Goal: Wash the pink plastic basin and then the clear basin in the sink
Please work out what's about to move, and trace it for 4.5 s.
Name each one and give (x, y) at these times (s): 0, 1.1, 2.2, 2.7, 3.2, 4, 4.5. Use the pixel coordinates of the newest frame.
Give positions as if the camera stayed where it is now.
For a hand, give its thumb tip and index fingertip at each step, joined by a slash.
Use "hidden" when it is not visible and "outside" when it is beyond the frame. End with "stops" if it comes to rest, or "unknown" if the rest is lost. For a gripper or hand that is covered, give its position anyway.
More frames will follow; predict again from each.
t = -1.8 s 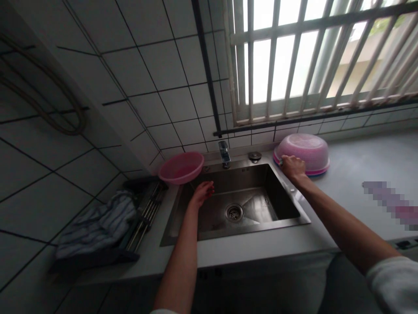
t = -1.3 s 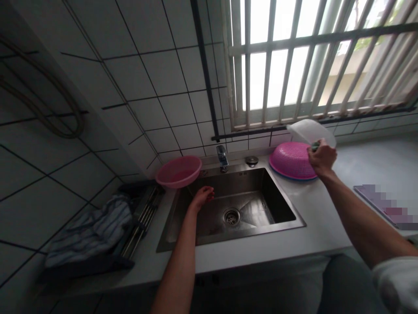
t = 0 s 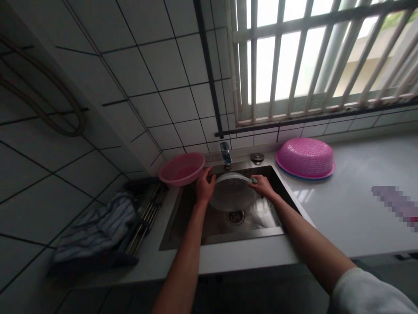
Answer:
green scouring cloth: (254, 181) (253, 179) (249, 182) (244, 182) (242, 185) (253, 179) (251, 184)
left hand: (215, 175)/(211, 168) (213, 174)/(213, 177) (218, 179)/(220, 189) (218, 179)/(221, 187) (219, 185)/(222, 189) (227, 190)/(225, 181) (218, 186)/(218, 180)
right hand: (249, 185)/(250, 185) (250, 184)/(249, 182) (246, 187)/(246, 186) (241, 186)/(241, 185) (241, 189)/(239, 187) (253, 183)/(250, 182) (250, 189)/(248, 186)

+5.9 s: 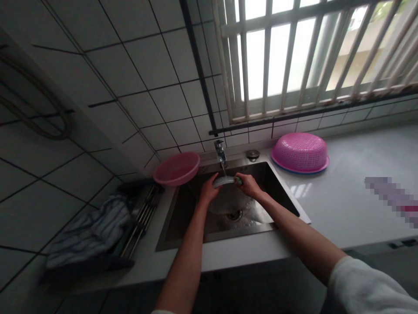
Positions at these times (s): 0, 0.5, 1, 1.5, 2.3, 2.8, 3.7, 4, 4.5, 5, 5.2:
green scouring cloth: (238, 181) (244, 177) (249, 178) (246, 174) (243, 177) (245, 171) (240, 179) (238, 181) (247, 180) (253, 180) (252, 179)
left hand: (220, 186)/(219, 173) (219, 186)/(218, 175) (211, 181)/(212, 175) (214, 181)/(211, 167) (223, 161)/(228, 157) (215, 188)/(214, 186) (211, 189)/(211, 189) (211, 187)/(211, 187) stops
right hand: (237, 183)/(234, 182) (243, 181)/(240, 178) (246, 183)/(246, 180) (243, 178)/(242, 176) (241, 178)/(238, 178) (239, 175)/(238, 168) unknown

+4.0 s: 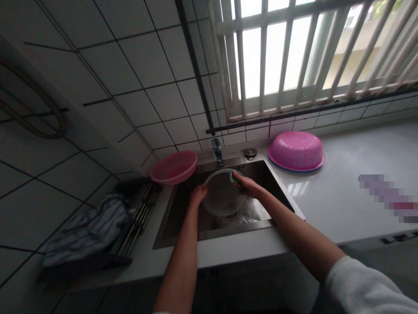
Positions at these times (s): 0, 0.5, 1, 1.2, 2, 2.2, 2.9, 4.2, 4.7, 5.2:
clear plastic basin: (225, 192) (224, 190) (225, 189) (224, 189) (225, 191) (226, 193) (233, 188) (243, 187) (242, 189) (245, 191)
green scouring cloth: (235, 180) (243, 179) (249, 178) (248, 177) (236, 179) (233, 188) hidden (225, 182) (223, 182) (230, 175)
left hand: (208, 186)/(208, 186) (207, 185)/(208, 184) (208, 184)/(207, 183) (207, 184)/(207, 183) (209, 185)/(210, 184) (210, 186)/(211, 185) (220, 184)/(219, 186) (227, 192)/(229, 185) (220, 179)/(226, 185) (224, 180)/(227, 178)
right hand: (233, 173)/(234, 181) (238, 174)/(234, 168) (244, 160)/(249, 172) (244, 158)/(249, 171) (229, 182)/(233, 181) (229, 192)/(229, 191) unknown

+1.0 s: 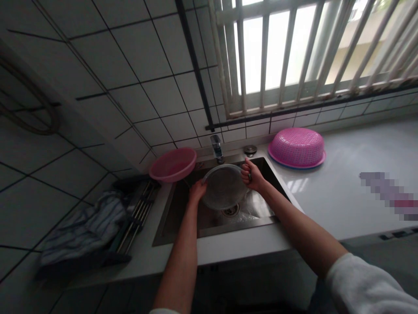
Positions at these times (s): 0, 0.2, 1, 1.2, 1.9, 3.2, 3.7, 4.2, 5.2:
clear plastic basin: (225, 187) (224, 186) (224, 188) (226, 190) (232, 185) (242, 184) (241, 187) (245, 188) (246, 188)
green scouring cloth: (249, 175) (248, 175) (235, 176) (232, 185) hidden (224, 180) (222, 180) (230, 172) (223, 189)
left hand: (207, 181)/(207, 180) (207, 181)/(206, 180) (208, 183)/(209, 182) (209, 184)/(210, 183) (219, 182)/(219, 184) (227, 189)/(228, 182) (220, 177)/(226, 182) (223, 177)/(226, 175) (218, 173)/(227, 176)
right hand: (244, 157)/(249, 169) (243, 155)/(249, 168) (229, 180)/(233, 179) (229, 190)/(228, 189) unknown

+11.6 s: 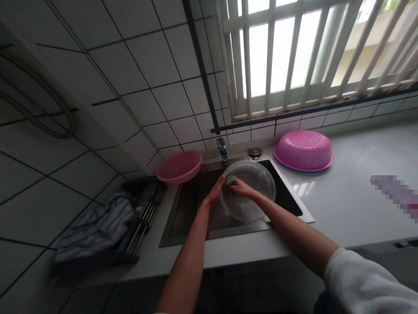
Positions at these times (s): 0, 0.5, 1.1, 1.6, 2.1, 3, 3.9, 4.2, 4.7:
green scouring cloth: (230, 181) (234, 171) (234, 173) (238, 169) (234, 176) (225, 189) (225, 183) (231, 177) (233, 175)
right hand: (229, 188)/(229, 189) (231, 175)/(230, 175) (232, 175)/(232, 174) (233, 173)/(234, 173) (232, 176)/(233, 176) (222, 197)/(224, 196) (220, 189)/(222, 191) (226, 179)/(227, 181) (233, 169)/(234, 173)

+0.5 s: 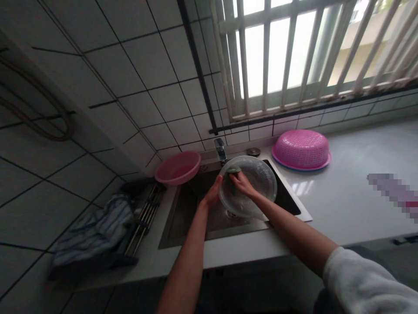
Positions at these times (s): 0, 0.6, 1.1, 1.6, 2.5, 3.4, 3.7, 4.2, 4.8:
green scouring cloth: (233, 172) (233, 173) (237, 169) (233, 176) (224, 189) (224, 184) (230, 178) (232, 175) (228, 182)
right hand: (230, 175)/(229, 175) (231, 175)/(231, 175) (232, 173)/(233, 174) (231, 177)/(232, 176) (221, 198)/(223, 197) (220, 190)/(222, 191) (225, 180)/(226, 181) (232, 170)/(233, 174) (227, 178)/(227, 180)

